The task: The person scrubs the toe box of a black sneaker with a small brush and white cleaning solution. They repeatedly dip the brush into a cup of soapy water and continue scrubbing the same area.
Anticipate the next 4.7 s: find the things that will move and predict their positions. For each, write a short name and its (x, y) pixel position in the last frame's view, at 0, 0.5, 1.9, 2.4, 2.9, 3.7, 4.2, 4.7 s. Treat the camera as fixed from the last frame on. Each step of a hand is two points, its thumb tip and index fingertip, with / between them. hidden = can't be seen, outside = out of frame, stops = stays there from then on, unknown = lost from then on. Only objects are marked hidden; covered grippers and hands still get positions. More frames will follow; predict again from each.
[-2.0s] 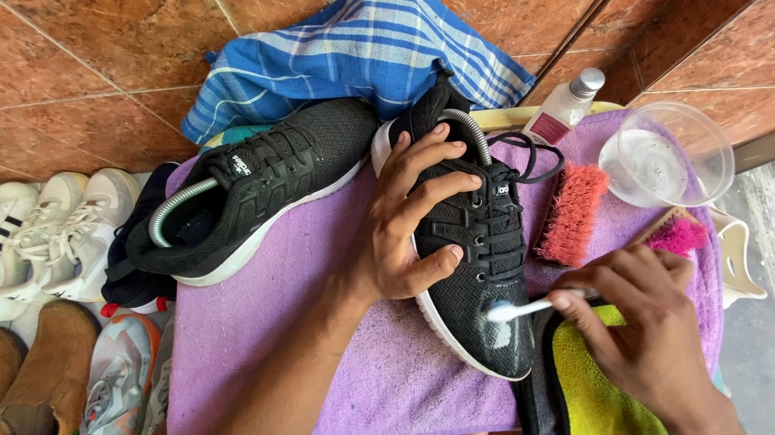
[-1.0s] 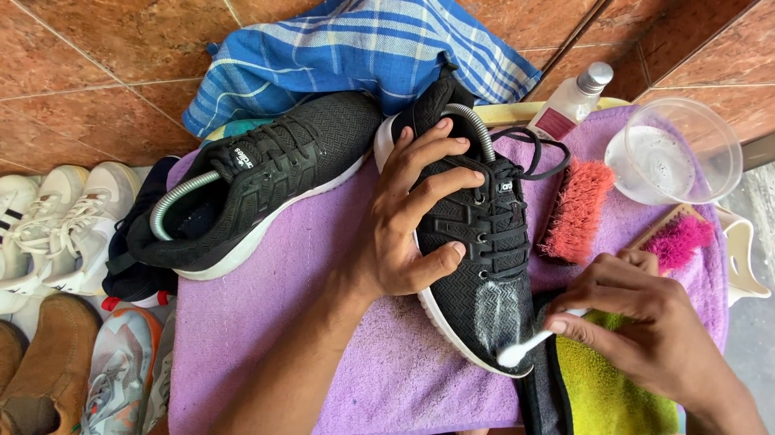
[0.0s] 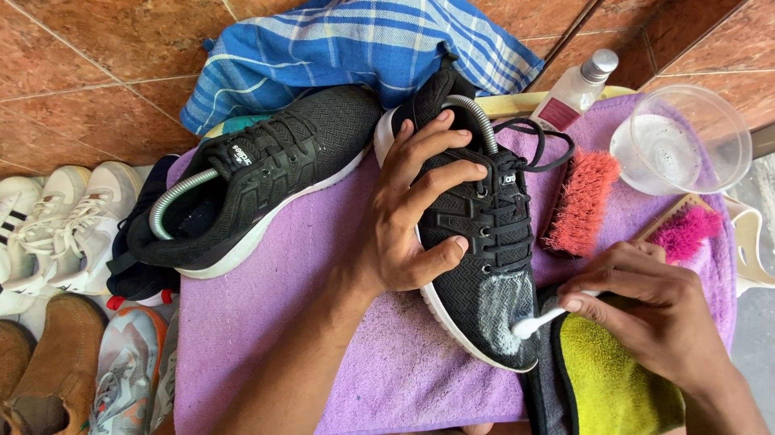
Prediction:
white toothbrush: (555, 313) (545, 340) (554, 306) (568, 329) (569, 349) (529, 328) (535, 332) (548, 321)
right hand: (570, 308)/(560, 297) (552, 338)/(561, 315) (566, 304)/(578, 291) (578, 323)/(577, 318) (576, 345)/(573, 340) (537, 330)/(547, 319) (546, 332)/(547, 320) (559, 316)/(553, 313)

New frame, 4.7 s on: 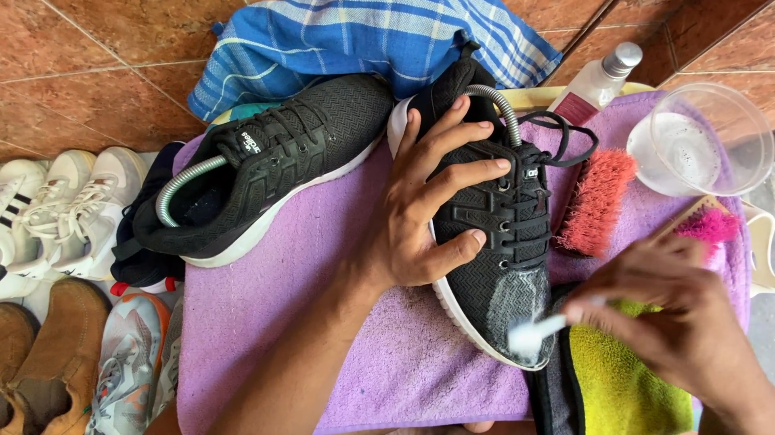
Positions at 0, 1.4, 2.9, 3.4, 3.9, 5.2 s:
white toothbrush: (559, 320) (532, 336) (566, 312) (570, 304) (568, 285) (732, 170)
right hand: (571, 316)/(565, 313) (536, 334)/(559, 317) (575, 306)/(574, 305) (583, 296)/(580, 300) (579, 278)/(586, 284) (772, 177)/(768, 183)

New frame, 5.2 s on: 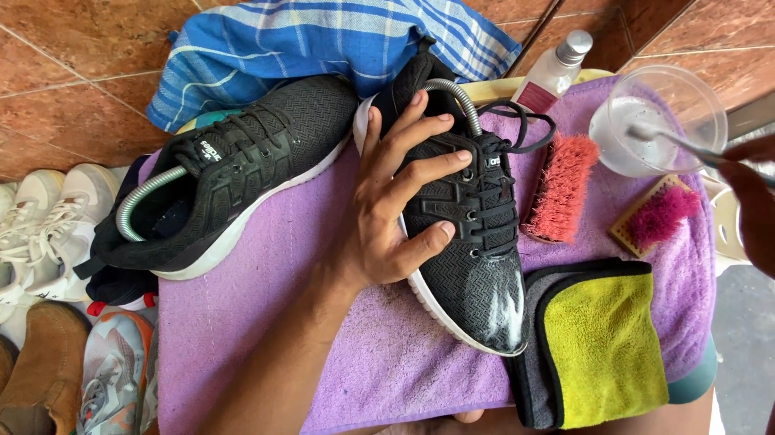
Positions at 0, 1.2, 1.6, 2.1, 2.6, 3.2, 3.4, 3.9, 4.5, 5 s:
white toothbrush: (693, 147) (703, 173) (534, 315) (548, 273) (549, 272) (558, 314) (566, 322) (549, 309) (572, 334) (555, 265)
right hand: (729, 152)/(727, 158) (731, 199)/(726, 187) (561, 324)/(544, 310) (575, 292)/(562, 274) (567, 286)/(561, 272) (588, 324)/(567, 309) (589, 331)/(571, 318) (568, 314)/(553, 303) (580, 339)/(578, 328) (567, 275)/(557, 262)

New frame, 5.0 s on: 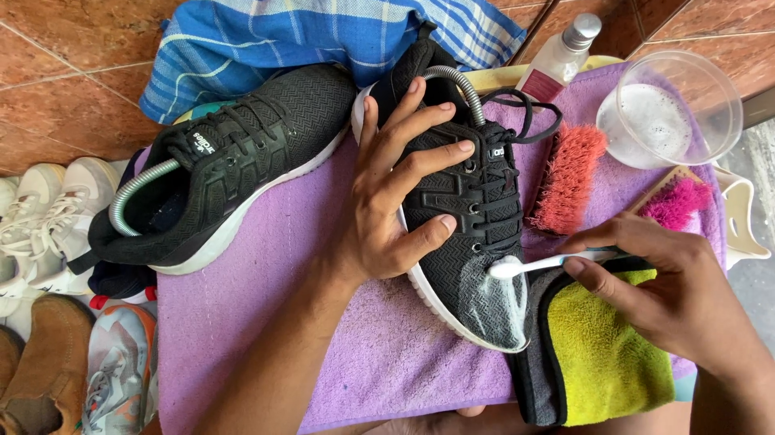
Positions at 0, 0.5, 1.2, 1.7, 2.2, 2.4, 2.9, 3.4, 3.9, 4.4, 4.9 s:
white toothbrush: (559, 260) (563, 313) (562, 255) (527, 310) (522, 318) (525, 303) (550, 260) (547, 247) (554, 253) (557, 274) (553, 312)
left hand: (452, 222)/(470, 152) (443, 214)/(449, 160) (455, 209)/(455, 160) (450, 213)/(459, 155) (454, 217)/(465, 157) stops
right hand: (571, 271)/(561, 257) (578, 322)/(569, 313) (576, 267)/(565, 247) (546, 321)/(529, 297) (538, 330)/(528, 307) (551, 321)/(526, 292) (566, 265)/(558, 248) (561, 243)/(564, 239) (572, 255)/(561, 241) (588, 288)/(567, 263) (579, 315)/(546, 301)

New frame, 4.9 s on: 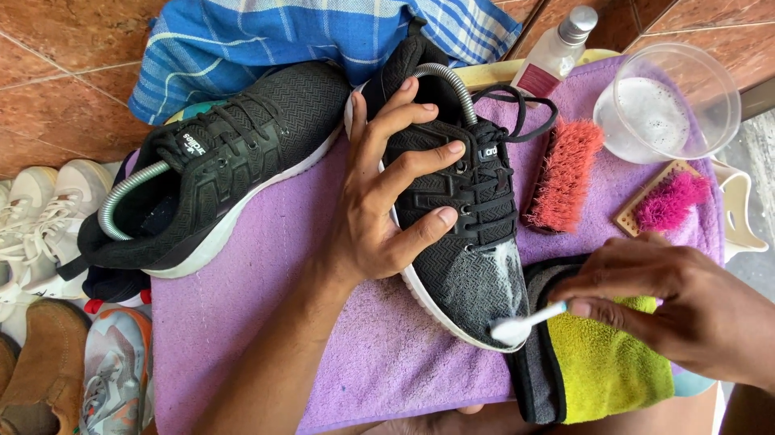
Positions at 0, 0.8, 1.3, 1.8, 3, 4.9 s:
white toothbrush: (552, 311) (561, 271) (567, 246) (537, 283) (562, 265) hidden
right hand: (578, 313)/(544, 299) (579, 285)/(551, 262) (582, 256)/(568, 238) (566, 294)/(547, 284) (586, 277)/(569, 264) unknown

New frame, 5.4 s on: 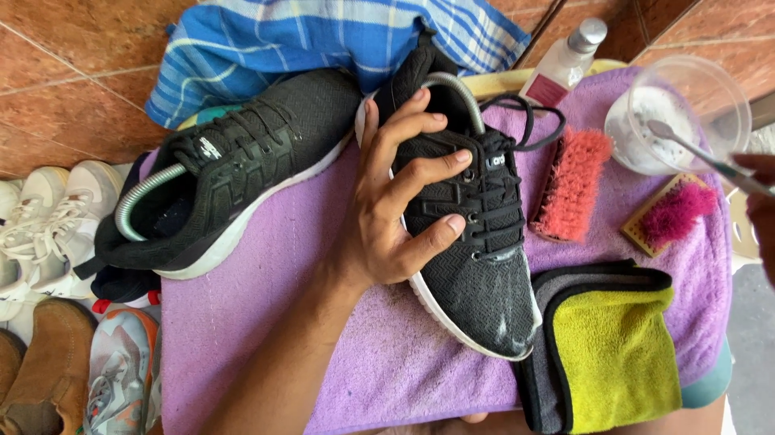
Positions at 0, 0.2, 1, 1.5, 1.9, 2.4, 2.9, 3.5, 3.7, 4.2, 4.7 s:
white toothbrush: (717, 163) (727, 157) (546, 272) (543, 285) (550, 268) (557, 260) (569, 261) (560, 275) (560, 273) (535, 325) (516, 342)
left hand: (459, 223)/(468, 165) (459, 222)/(467, 165) (456, 220)/(465, 165) (453, 220)/(436, 169) (450, 220)/(461, 152) (450, 219)/(460, 151) (450, 223)/(464, 159) (449, 223)/(461, 161) (449, 224)/(461, 162) (455, 222)/(471, 159) (464, 217)/(482, 151)
right hand: (759, 205)/(738, 165) (758, 201)/(744, 170) (561, 280)/(554, 273) (555, 291)/(548, 284) (565, 272)/(560, 266) (570, 264)/(570, 258) (578, 268)/(579, 262) (574, 276)/(567, 278) (575, 273)/(572, 275) (551, 332)/(543, 318) (538, 338)/(525, 327)

